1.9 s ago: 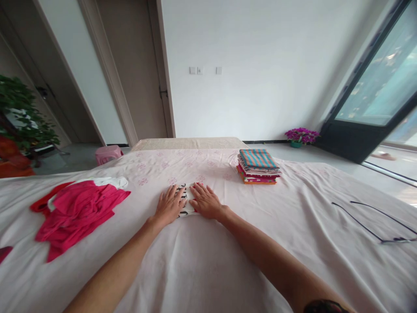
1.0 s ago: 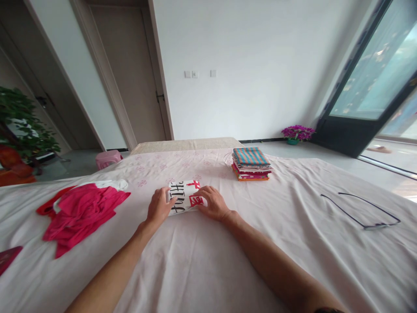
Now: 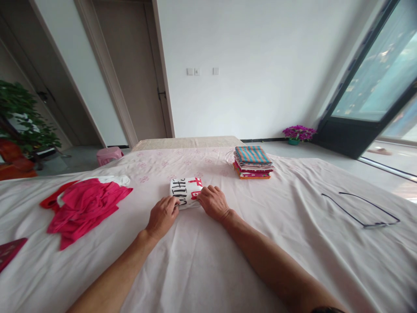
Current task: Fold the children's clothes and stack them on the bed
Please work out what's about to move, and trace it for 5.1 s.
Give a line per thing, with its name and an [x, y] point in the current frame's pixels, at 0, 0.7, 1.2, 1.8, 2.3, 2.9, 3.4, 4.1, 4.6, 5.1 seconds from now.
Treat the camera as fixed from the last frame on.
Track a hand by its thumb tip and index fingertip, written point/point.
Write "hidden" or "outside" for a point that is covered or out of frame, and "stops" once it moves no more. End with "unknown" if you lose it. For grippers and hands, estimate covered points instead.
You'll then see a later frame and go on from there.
white shirt with CHINA print: [187, 192] [187, 192] [187, 193] [188, 193] [187, 194] [187, 192] [183, 177] [191, 201] stops
left hand: [175, 206]/[179, 206] [176, 208]/[179, 206] [169, 212]/[177, 209] [186, 196]/[186, 186] [172, 194]/[168, 192] [184, 193]/[179, 193] [183, 179]/[183, 175] [167, 202]/[167, 201] [173, 211]/[175, 203] [168, 210]/[173, 206]
right hand: [198, 199]/[200, 201] [204, 205]/[197, 202] [202, 203]/[199, 202] [191, 199]/[190, 186] [210, 188]/[207, 183] [216, 192]/[210, 185] [222, 189]/[217, 182] [212, 193]/[209, 193] [206, 206]/[206, 201] [206, 210]/[199, 196]

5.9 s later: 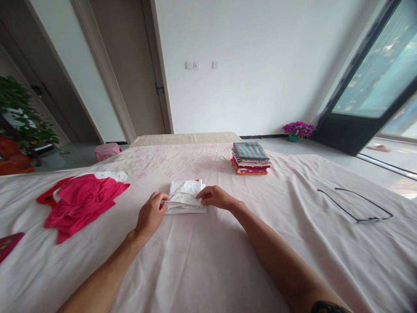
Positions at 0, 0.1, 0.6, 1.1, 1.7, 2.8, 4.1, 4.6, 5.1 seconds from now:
white shirt with CHINA print: [186, 197] [186, 197] [186, 196] [187, 196] [187, 195] [187, 194] [193, 199] [193, 204] [192, 205]
left hand: [164, 203]/[168, 201] [164, 203]/[168, 201] [163, 204]/[169, 202] [164, 207]/[170, 205] [197, 213]/[203, 200] [200, 214]/[205, 202] [184, 182]/[187, 186] [187, 187]/[187, 181] [190, 194]/[191, 186]
right hand: [203, 203]/[196, 200] [204, 206]/[196, 202] [204, 202]/[200, 202] [206, 207]/[202, 210] [211, 191]/[207, 188] [206, 181]/[204, 183] [205, 184]/[205, 186] [204, 187]/[202, 178] [198, 203]/[198, 189]

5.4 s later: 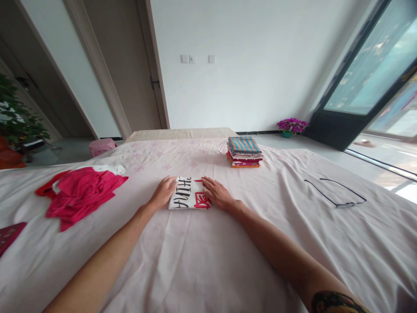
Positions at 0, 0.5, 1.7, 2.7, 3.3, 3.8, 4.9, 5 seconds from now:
white shirt with CHINA print: [190, 193] [190, 192] [193, 195] [189, 191] [220, 158] [248, 132] [246, 141] [246, 140]
left hand: [177, 183]/[179, 179] [172, 209]/[178, 207] [186, 188]/[184, 179] [173, 191]/[169, 184] [170, 190]/[172, 185] [171, 192]/[174, 187] stops
right hand: [203, 190]/[200, 180] [200, 209]/[196, 204] [200, 197]/[200, 183] [193, 186]/[193, 184] [225, 158]/[223, 153] [252, 134]/[251, 132] [253, 137]/[256, 134] [252, 134]/[254, 131]

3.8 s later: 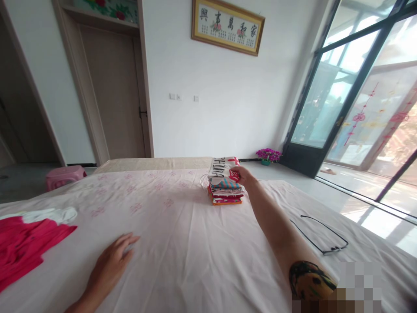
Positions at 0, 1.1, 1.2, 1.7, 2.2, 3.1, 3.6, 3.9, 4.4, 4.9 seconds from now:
white shirt with CHINA print: [225, 169] [225, 176] stops
bright pink cartoon T-shirt: [23, 246] [23, 246] [23, 246] [23, 246] [23, 246] [23, 246] [23, 246] [5, 252] [115, 249] [126, 241]
left hand: [130, 248]/[138, 239] [132, 248]/[139, 238] [133, 248]/[140, 237] [133, 248]/[141, 237] [134, 248]/[142, 236] [131, 244]/[140, 235] [16, 238]/[5, 230] [1, 244]/outside [139, 253]/[148, 243] [89, 245]/[90, 236]
right hand: [230, 170]/[228, 168] [232, 172]/[234, 168] [230, 169]/[232, 165] [210, 179]/[209, 175] [211, 178]/[210, 174] [177, 233]/[181, 218] [178, 234]/[180, 222] [178, 235]/[180, 223] [187, 224]/[182, 224] [166, 256]/[167, 246]

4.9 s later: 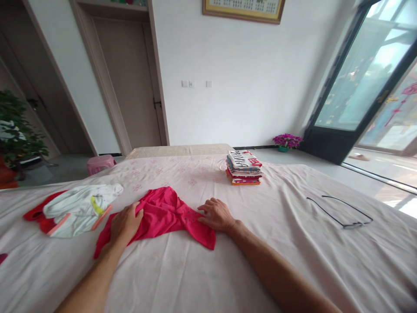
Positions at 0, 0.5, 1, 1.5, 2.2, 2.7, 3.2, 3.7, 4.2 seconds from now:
bright pink cartoon T-shirt: [160, 213] [165, 211] [179, 205] [185, 208] [181, 213] [184, 219] [192, 206] [194, 194] [175, 180]
left hand: [140, 209]/[138, 204] [132, 207]/[137, 200] [142, 209]/[146, 201] [168, 219]/[172, 229] [163, 204]/[159, 205] [191, 185]/[192, 187] [184, 207]/[187, 203] [142, 190]/[144, 189] [129, 155]/[128, 153]
right hand: [199, 219]/[198, 212] [212, 201]/[210, 204] [226, 193]/[224, 195] [228, 191]/[227, 193] [217, 207]/[212, 196] [207, 197]/[201, 175] [219, 164]/[220, 169] [264, 133]/[264, 132] [230, 135]/[228, 134]

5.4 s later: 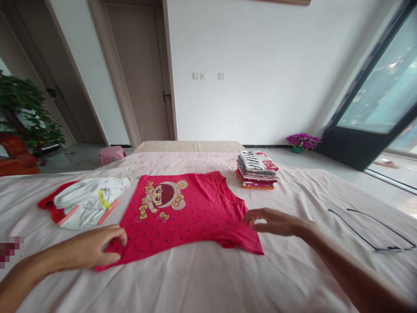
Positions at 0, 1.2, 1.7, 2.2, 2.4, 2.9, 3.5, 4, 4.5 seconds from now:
left hand: [117, 254]/[126, 247] [160, 199]/[157, 192] [152, 206]/[149, 195] [150, 206]/[149, 197] [158, 206]/[159, 200] [223, 249]/[224, 249] [220, 252]/[220, 257] [223, 257]/[229, 251] [158, 234]/[162, 215]
right hand: [254, 226]/[243, 226] [218, 203]/[217, 190] [225, 206]/[225, 194] [238, 205]/[234, 196] [239, 203]/[235, 198] [237, 215]/[234, 214] [238, 215]/[234, 214] [227, 230]/[221, 211] [225, 237]/[217, 216]

